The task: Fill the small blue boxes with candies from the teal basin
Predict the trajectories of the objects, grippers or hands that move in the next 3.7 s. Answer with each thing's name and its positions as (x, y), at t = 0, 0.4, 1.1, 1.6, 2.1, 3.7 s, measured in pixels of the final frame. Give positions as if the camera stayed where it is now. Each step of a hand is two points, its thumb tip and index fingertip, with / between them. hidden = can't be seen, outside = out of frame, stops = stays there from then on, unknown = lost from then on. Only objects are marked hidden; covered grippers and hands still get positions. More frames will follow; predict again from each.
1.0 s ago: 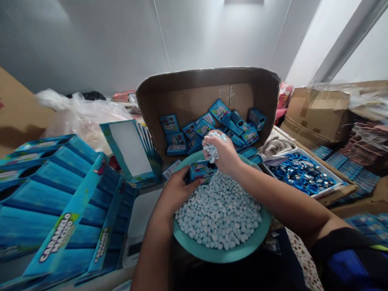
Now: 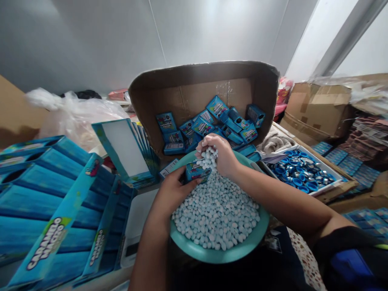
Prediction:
small blue candy box: (196, 171) (198, 170) (197, 173) (195, 172) (196, 174) (205, 177)
handful of pale blue candies: (209, 158) (208, 161) (202, 167) (201, 164) hidden hidden
left hand: (202, 179)/(197, 166) (202, 179)/(197, 167) (201, 179)/(197, 168) (200, 178)/(196, 165) (200, 179)/(195, 168) (208, 188)/(204, 178)
right hand: (205, 138)/(207, 146) (205, 142)/(211, 148) (195, 152)/(203, 168) (202, 139)/(207, 160) (191, 159)/(189, 173) unknown

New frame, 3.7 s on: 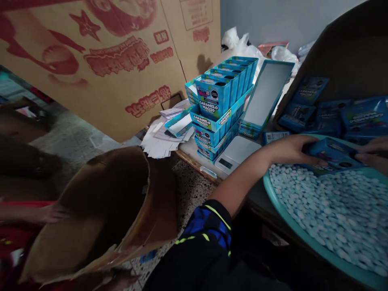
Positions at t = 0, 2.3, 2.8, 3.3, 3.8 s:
small blue candy box: (333, 155) hidden hidden (319, 149) (325, 139)

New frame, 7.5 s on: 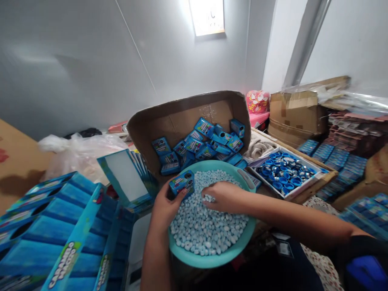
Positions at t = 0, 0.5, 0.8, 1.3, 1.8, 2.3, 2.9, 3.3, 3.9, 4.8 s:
small blue candy box: (182, 184) (182, 188) (189, 190) (190, 192) (185, 188) (181, 187) (176, 185) (178, 186) (175, 186) (141, 232)
handful of pale blue candies: (209, 197) (194, 173) (194, 169) (196, 173) (195, 171) hidden hidden hidden hidden hidden
left hand: (188, 189)/(180, 178) (188, 191)/(181, 178) (194, 196)/(189, 180) (196, 199)/(190, 183) (189, 194)/(182, 181) (185, 191)/(176, 180) (181, 189)/(173, 180) (183, 191)/(176, 180) (178, 192)/(169, 182) (205, 274)/(205, 273)
right hand: (204, 205)/(205, 201) (187, 166)/(189, 170) (188, 156)/(190, 159) (191, 158)/(193, 163) (189, 161)/(189, 168) (186, 174)/(186, 177) (186, 168)/(177, 163) (184, 178)/(183, 175) (191, 166)/(186, 169) (200, 206)/(198, 205)

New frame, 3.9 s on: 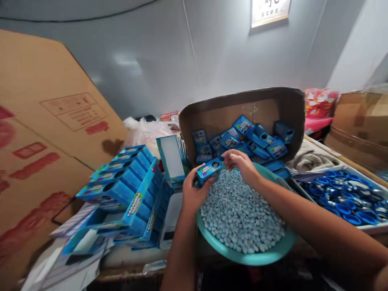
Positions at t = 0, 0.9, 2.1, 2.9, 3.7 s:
small blue candy box: (209, 171) (177, 199) (177, 199) (177, 199) (175, 193)
left hand: (212, 177)/(205, 166) (226, 256)/(227, 255) (253, 227)/(255, 227) (246, 214)/(251, 215) (207, 200)/(205, 192)
right hand: (228, 157)/(221, 159) (228, 197)/(226, 195) (231, 196)/(231, 198) (225, 198)/(224, 190) (232, 198)/(234, 196)

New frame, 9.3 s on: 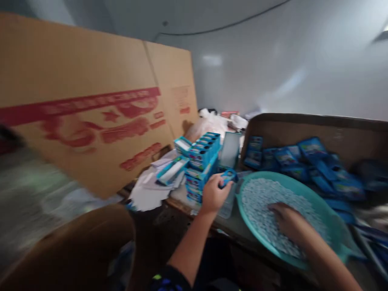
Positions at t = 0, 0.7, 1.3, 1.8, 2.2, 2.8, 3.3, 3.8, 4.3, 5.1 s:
small blue candy box: (227, 179) (226, 181) (226, 181) (226, 178) (227, 179) (240, 177) (237, 177) (240, 180) (231, 178) (228, 185)
left hand: (233, 183)/(226, 188) (213, 221)/(214, 220) (210, 213)/(205, 220) (232, 185)/(229, 170) (231, 180)/(227, 170) (239, 179)/(251, 174) (237, 183)/(248, 177) (236, 184)/(249, 177) (236, 182)/(234, 173) (204, 206)/(201, 211)
right hand: (274, 211)/(263, 208) (278, 212)/(271, 209) (282, 201)/(277, 202) (277, 199)/(275, 196) (274, 200)/(270, 194) (278, 198)/(274, 194) (277, 200)/(273, 202) (275, 204)/(273, 204) (275, 205)/(273, 205) (276, 209)/(272, 209)

